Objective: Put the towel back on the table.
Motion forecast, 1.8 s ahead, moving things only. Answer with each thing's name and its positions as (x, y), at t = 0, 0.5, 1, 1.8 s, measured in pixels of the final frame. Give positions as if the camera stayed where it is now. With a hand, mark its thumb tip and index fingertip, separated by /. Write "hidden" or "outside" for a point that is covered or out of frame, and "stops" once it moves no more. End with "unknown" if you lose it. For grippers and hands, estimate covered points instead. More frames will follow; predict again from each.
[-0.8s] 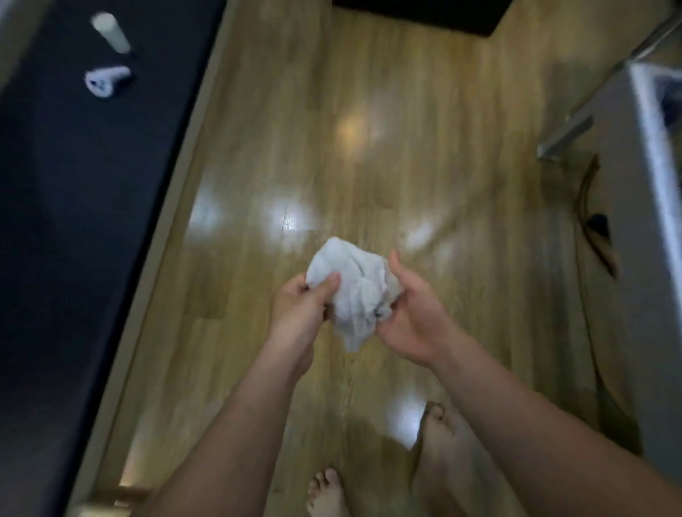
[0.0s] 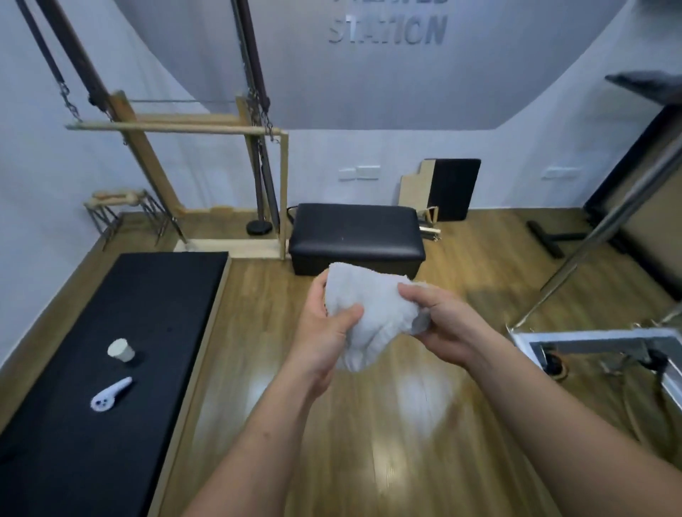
white towel: (371, 312) (466, 137) (525, 96) (679, 76)
left hand: (361, 303)/(345, 267) (450, 137)/(458, 112) (514, 93)/(523, 70) (671, 68)/outside
right hand: (398, 284)/(395, 284) (485, 137)/(487, 131) (550, 82)/(553, 84) outside

